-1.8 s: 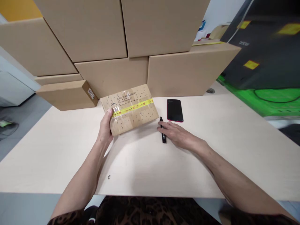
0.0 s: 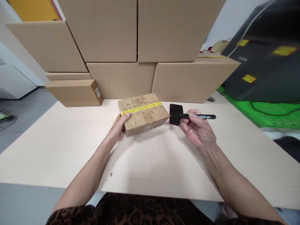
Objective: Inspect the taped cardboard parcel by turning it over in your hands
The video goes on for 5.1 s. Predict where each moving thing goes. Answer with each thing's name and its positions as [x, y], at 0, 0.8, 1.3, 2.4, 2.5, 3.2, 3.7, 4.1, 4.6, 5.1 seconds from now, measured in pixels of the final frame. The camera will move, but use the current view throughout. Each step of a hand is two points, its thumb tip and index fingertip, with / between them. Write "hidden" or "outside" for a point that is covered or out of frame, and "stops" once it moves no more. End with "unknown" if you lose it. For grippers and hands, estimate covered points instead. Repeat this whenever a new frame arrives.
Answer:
black marker pen: [193, 116] [203, 111] [171, 146] [173, 148] stops
black smartphone with red edge: [176, 114] [176, 114] [176, 114] [174, 112] [178, 111] [163, 119] [166, 118] [164, 118] [179, 107] [175, 114]
left hand: [132, 112]/[130, 114] [131, 113]/[129, 114] [128, 110]/[129, 113] [120, 111]/[111, 102] [126, 116]/[118, 105] [163, 137]/[158, 130] [164, 137]/[160, 131] [162, 136]/[158, 126] [151, 128]/[147, 115] [129, 113]/[123, 104]
right hand: [187, 113]/[190, 116] [180, 106]/[182, 115] [174, 142]/[167, 146] [169, 110]/[178, 112] [174, 107]/[182, 112] [162, 125]/[164, 114] [161, 127]/[166, 115] [161, 129]/[166, 116] [176, 113]/[180, 116] [173, 116]/[181, 119]

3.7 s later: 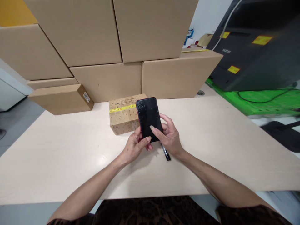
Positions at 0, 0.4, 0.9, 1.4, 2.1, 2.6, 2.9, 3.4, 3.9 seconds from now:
SF cardboard parcel with yellow tape: [127, 114] [127, 114] [127, 114] [127, 114] [127, 114] [131, 112] [138, 114] [144, 121] [142, 121]
black smartphone with red edge: [150, 119] [149, 119] [167, 106] [166, 112] [165, 112] [162, 103] stops
left hand: [155, 137]/[152, 131] [153, 136]/[150, 126] [141, 130]/[138, 117] [117, 117]/[111, 108] [113, 113]/[109, 111] [118, 114]/[117, 108] [116, 116]/[121, 114] [117, 122]/[125, 112] [115, 114]/[124, 114]
right hand: [152, 128]/[156, 115] [152, 129]/[157, 116] [166, 112]/[171, 114] [165, 114]/[173, 116] [170, 116]/[172, 116] [154, 127]/[151, 112] [166, 136]/[164, 104] [175, 110]/[168, 98] [175, 116]/[171, 99]

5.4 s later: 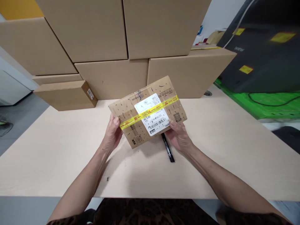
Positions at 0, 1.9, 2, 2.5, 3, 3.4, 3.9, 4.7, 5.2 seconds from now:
SF cardboard parcel with yellow tape: [148, 112] [150, 120] [148, 117] [151, 113] [155, 110] [153, 121] [151, 124] [157, 121] [152, 123]
left hand: [120, 118]/[124, 106] [118, 118]/[117, 103] [118, 119]/[115, 102] [131, 139]/[125, 116] [122, 131]/[123, 106] [133, 129]/[124, 107] [127, 126]/[120, 105] [118, 145]/[119, 103] [121, 116]/[124, 105]
right hand: [167, 120]/[165, 108] [159, 141]/[161, 112] [161, 140]/[165, 107] [183, 110]/[170, 111] [175, 121]/[177, 100] [171, 123]/[169, 106] [170, 131]/[167, 105] [191, 121]/[182, 101] [177, 152]/[183, 125]

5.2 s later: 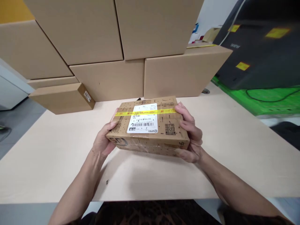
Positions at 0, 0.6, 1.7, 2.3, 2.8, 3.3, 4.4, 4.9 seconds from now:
SF cardboard parcel with yellow tape: [149, 125] [151, 122] [149, 129] [142, 139] [146, 134] [155, 132] [145, 127] [154, 131]
left hand: [118, 119]/[121, 107] [122, 133]/[116, 106] [139, 145]/[132, 115] [146, 153]/[139, 109] [114, 115]/[117, 104] [117, 119]/[123, 113] [133, 137]/[111, 106] [140, 153]/[114, 119]
right hand: [175, 153]/[180, 126] [183, 119]/[169, 103] [159, 158]/[186, 124] [154, 164]/[167, 148] [157, 160]/[181, 126] [176, 132]/[170, 108] [165, 118]/[160, 120] unknown

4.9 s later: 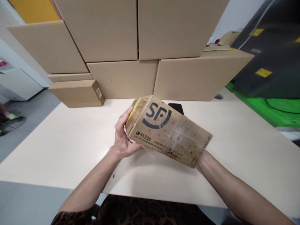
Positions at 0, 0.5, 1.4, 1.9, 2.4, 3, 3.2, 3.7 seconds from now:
SF cardboard parcel with yellow tape: [166, 130] [169, 127] [156, 126] [152, 123] [158, 125] [163, 121] [156, 113] [163, 109]
left hand: [149, 151]/[128, 115] [146, 139]/[136, 115] [145, 130]/[145, 118] [158, 144]/[179, 145] [143, 129]/[134, 107] [140, 121]/[138, 109] [136, 116]/[135, 109] [142, 122]/[136, 110]

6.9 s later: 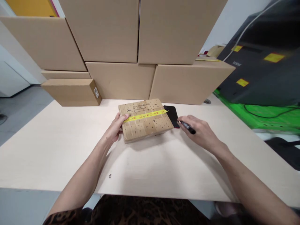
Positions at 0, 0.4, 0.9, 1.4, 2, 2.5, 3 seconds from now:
black marker pen: [187, 126] [184, 136] [180, 137] stops
black smartphone with red edge: [172, 116] [172, 116] [170, 113] [169, 110] [179, 102] [157, 123] [159, 123]
right hand: [182, 124]/[177, 124] [189, 135]/[180, 136] [167, 119]/[175, 111] [165, 118]/[172, 113] [181, 98]/[187, 107] [165, 126]/[165, 118] [163, 130]/[164, 118]

